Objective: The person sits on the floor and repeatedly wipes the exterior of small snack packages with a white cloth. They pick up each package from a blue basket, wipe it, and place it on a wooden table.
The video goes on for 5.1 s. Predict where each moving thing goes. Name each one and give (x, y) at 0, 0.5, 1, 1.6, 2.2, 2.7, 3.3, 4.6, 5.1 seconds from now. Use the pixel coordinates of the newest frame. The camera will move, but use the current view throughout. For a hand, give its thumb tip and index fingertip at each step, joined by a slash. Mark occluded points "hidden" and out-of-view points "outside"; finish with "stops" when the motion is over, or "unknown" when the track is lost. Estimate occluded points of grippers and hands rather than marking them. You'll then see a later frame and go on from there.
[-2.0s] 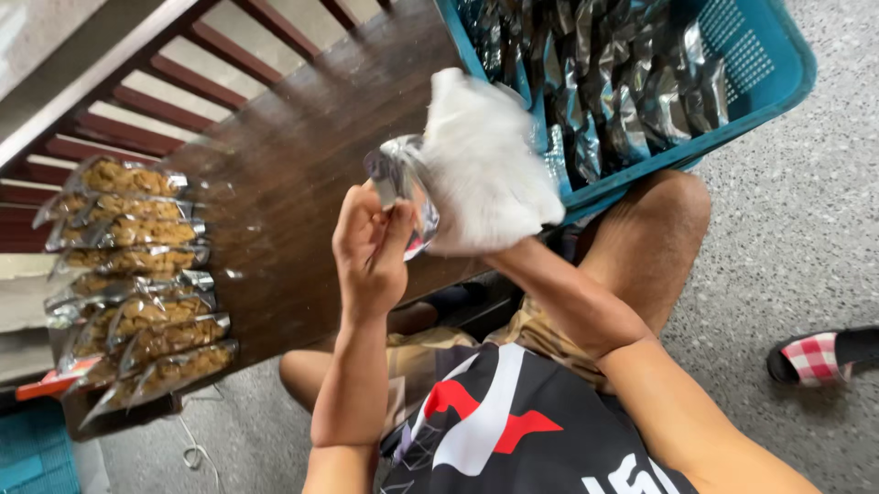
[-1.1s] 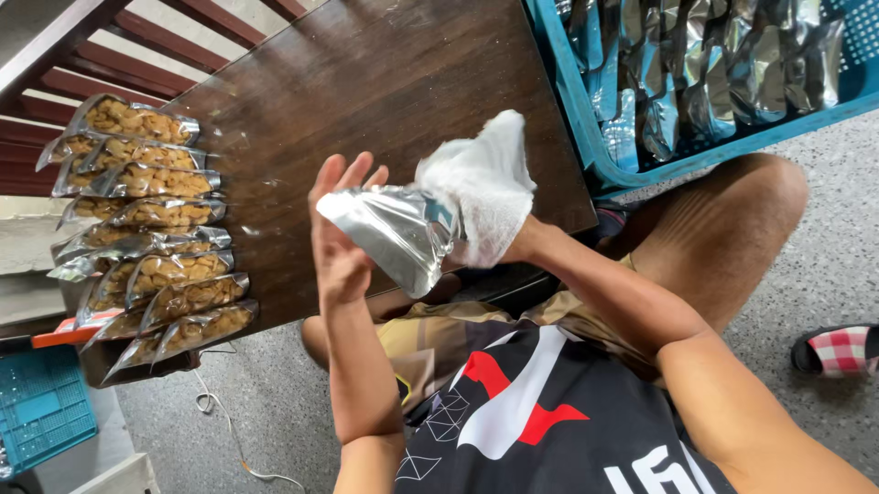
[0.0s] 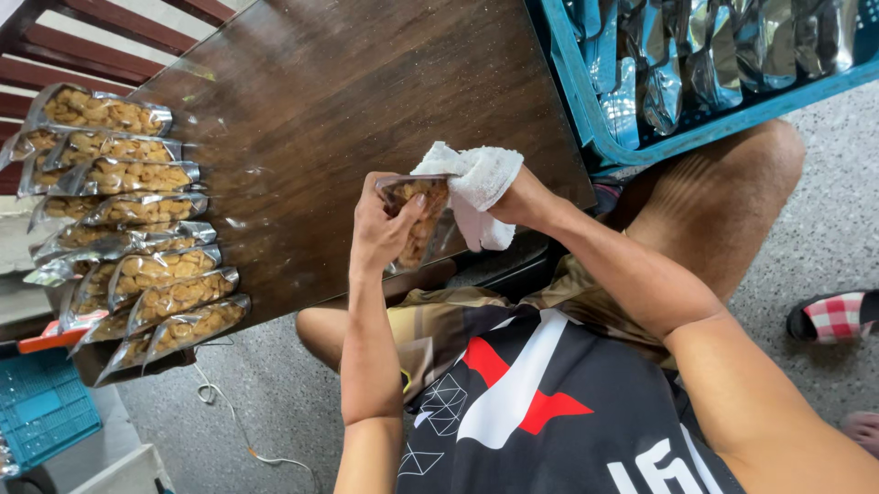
white cloth: (478, 189) (469, 188) (465, 191) (477, 187) (478, 190) (469, 183) (419, 197) (717, 36) (679, 60)
foil snack pouch: (416, 220) (414, 201) (417, 199) (411, 205) (410, 209) (401, 219) (327, 238) (131, 134) (131, 134)
left hand: (422, 194)/(404, 180) (400, 179)/(403, 181) (426, 182)/(424, 187) (448, 186)/(441, 190) (447, 187)/(438, 187) (438, 190)/(436, 195) (404, 231)/(354, 219) (337, 1)/outside outside
right hand: (454, 194)/(434, 175) (449, 195)/(427, 177) (446, 207)/(425, 190) (466, 191)/(452, 179) (465, 193)/(458, 188) (467, 193)/(455, 184) (413, 240)/(391, 215) outside outside

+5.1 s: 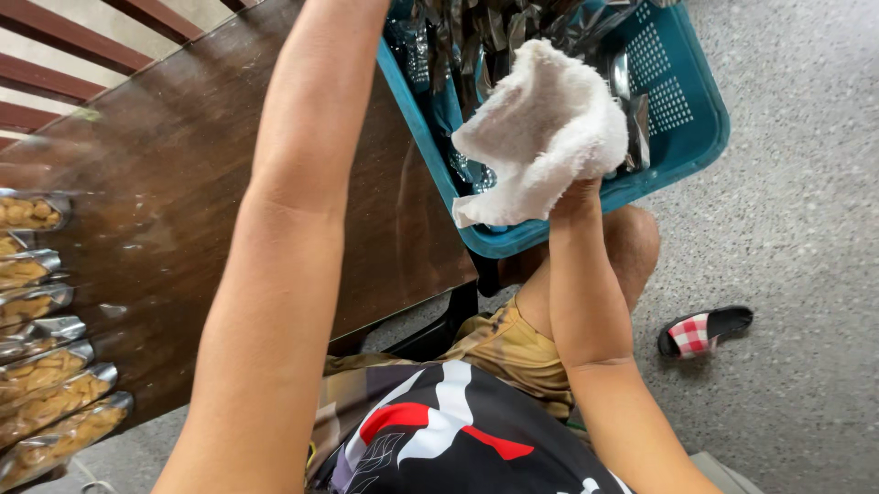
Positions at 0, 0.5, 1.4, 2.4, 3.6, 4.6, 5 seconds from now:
white cloth: (543, 134) (492, 132) (368, 221) (372, 248) (393, 245) stops
foil snack pouch: hidden (359, 52) (275, 254) (279, 318) (295, 277) (314, 278) (294, 293)
left hand: (366, 30)/(355, 26) (322, 23)/outside (316, 269)/(312, 279) (348, 296)/(319, 273) (332, 248)/(333, 247) (350, 245)/(353, 248) (332, 269)/(330, 261)
right hand: (541, 81)/(538, 74) (452, 133)/(453, 121) (319, 277)/(319, 228) (355, 285)/(339, 260) (400, 257)/(382, 245) (388, 254)/(385, 248) (398, 251)/(392, 249)

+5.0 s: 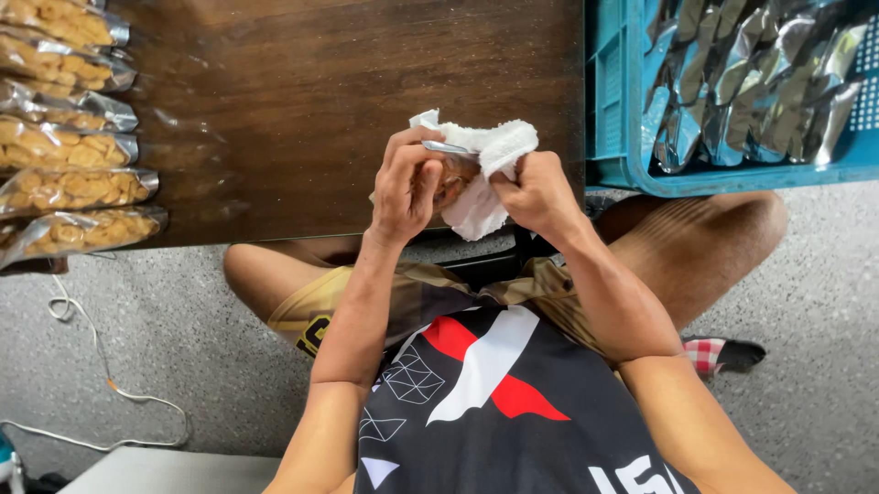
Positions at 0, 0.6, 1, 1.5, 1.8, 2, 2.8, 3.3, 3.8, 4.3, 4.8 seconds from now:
white cloth: (488, 167) (464, 142) (526, 156) (564, 169) (607, 175) (726, 144) outside outside outside (486, 152) (471, 160)
foil snack pouch: (445, 172) (239, 89) (159, 17) (83, 32) stops
foil snack pouch: hidden hidden hidden hidden hidden hidden hidden outside outside (430, 117) (409, 169)
left hand: (440, 162)/(436, 152) (296, 91)/(256, 70) (188, 21)/(128, 24) (352, 92)/(368, 106) (448, 67)/(431, 119) (642, 71)/(633, 100) unknown
right hand: (496, 174)/(488, 169) (501, 158)/(500, 119) (490, 132)/(497, 94) (515, 147)/(526, 103) (570, 132)/(582, 86) (719, 53)/(741, 4) outside outside (791, 92)/outside (423, 179)/(442, 131) (400, 193)/(407, 139)

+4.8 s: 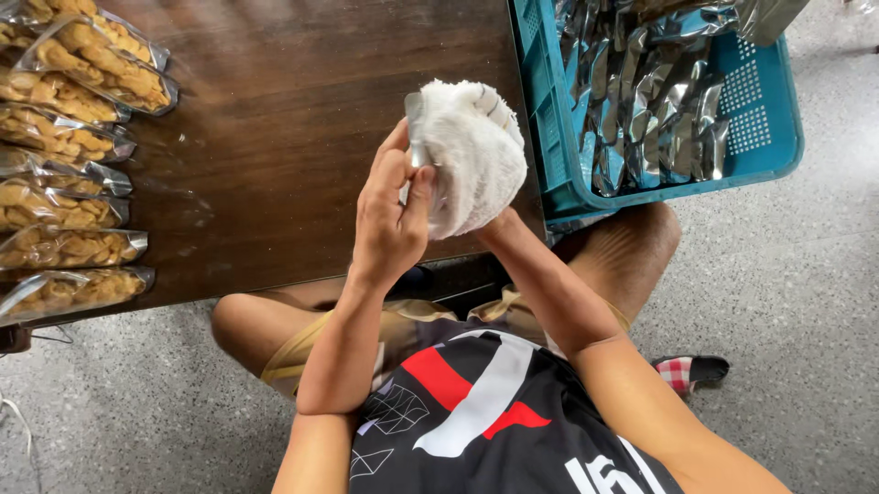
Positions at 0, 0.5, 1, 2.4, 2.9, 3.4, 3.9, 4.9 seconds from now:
white cloth: (470, 155) (479, 161) (464, 211) (462, 191) (469, 193) (464, 193) (465, 190) (543, 111)
foil snack pouch: (423, 158) (433, 156) (396, 162) (404, 167) (395, 183) (377, 187) (386, 192) (106, 94)
left hand: (424, 168)/(418, 181) (418, 183)/(412, 198) (420, 186)/(387, 153) (407, 160)/(405, 167) (438, 168)/(415, 179) (424, 169)/(417, 177) (386, 219)/(364, 168) (138, 112)/(91, 115)
right hand: (410, 186)/(417, 140) (416, 183)/(420, 145) (444, 215)/(439, 185) (440, 198)/(428, 169) (447, 196)/(439, 187) (441, 188)/(433, 179) (443, 195)/(441, 181) (539, 131)/(561, 82)

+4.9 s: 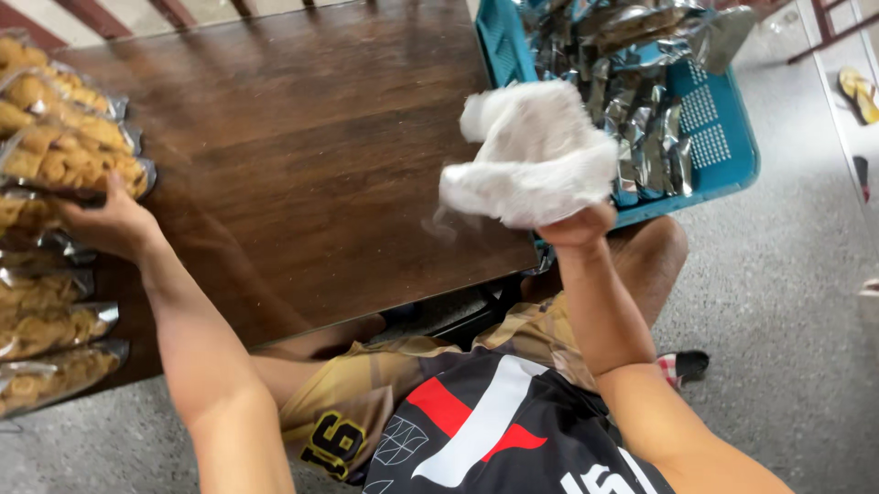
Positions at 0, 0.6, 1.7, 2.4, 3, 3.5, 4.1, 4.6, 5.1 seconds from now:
white cloth: (533, 154) (764, 181) (746, 168) (499, 194) (493, 201) (486, 227) (469, 223) (489, 228) (483, 234)
foil snack pouch: (76, 165) (86, 128) stops
foil snack pouch: hidden hidden (841, 3) (629, 202) (558, 206) (468, 212) (476, 219) (469, 212) (437, 218)
left hand: (110, 180)/(58, 188) (534, 71)/(525, 74) outside (484, 206)/(468, 224) (448, 209)/(446, 209) (421, 225)/(380, 199) (444, 237)/(419, 210) (418, 202)/(410, 215) (434, 196)/(431, 205)
right hand: (534, 173)/(545, 126) (756, 112)/(783, 94) (747, 106)/(759, 95) (456, 212)/(456, 196) (446, 223)/(448, 188) (466, 230)/(456, 210) (456, 218)/(447, 202) (461, 235)/(453, 204) (450, 229)/(445, 209)

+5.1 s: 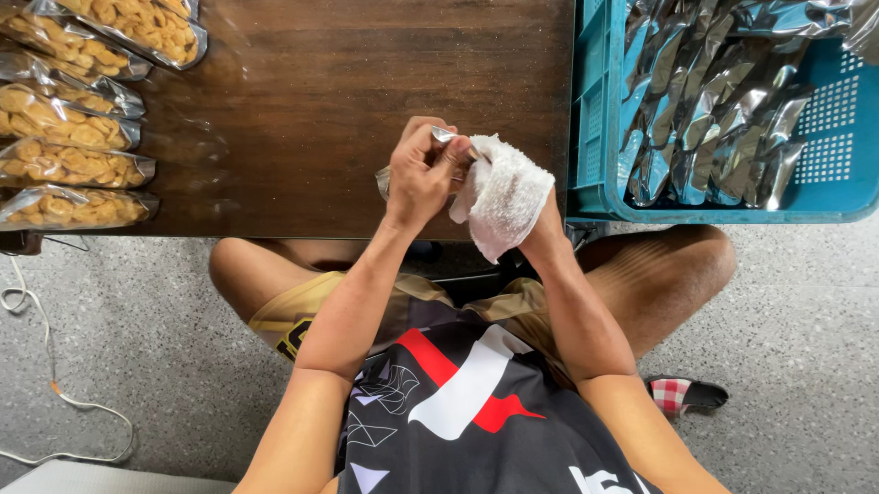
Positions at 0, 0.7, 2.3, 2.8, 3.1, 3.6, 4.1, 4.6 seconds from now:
white cloth: (504, 195) (491, 186) (754, 169) (779, 179) (829, 194) (714, 115) (539, 148) (574, 138)
foil snack pouch: (426, 162) (404, 172) (184, 27) stops
foil snack pouch: hidden hidden hidden hidden (874, 49) (661, 71) (497, 130) (496, 145)
left hand: (466, 141)/(462, 150) (476, 156)/(455, 159) (531, 75)/(537, 65) unknown
right hand: (469, 180)/(472, 157) (470, 179)/(469, 164) (782, 136)/(802, 120) (774, 140)/(794, 137) (839, 146)/(851, 142) (606, 128)/(620, 108) (488, 142)/(495, 120) (496, 151)/(503, 122)

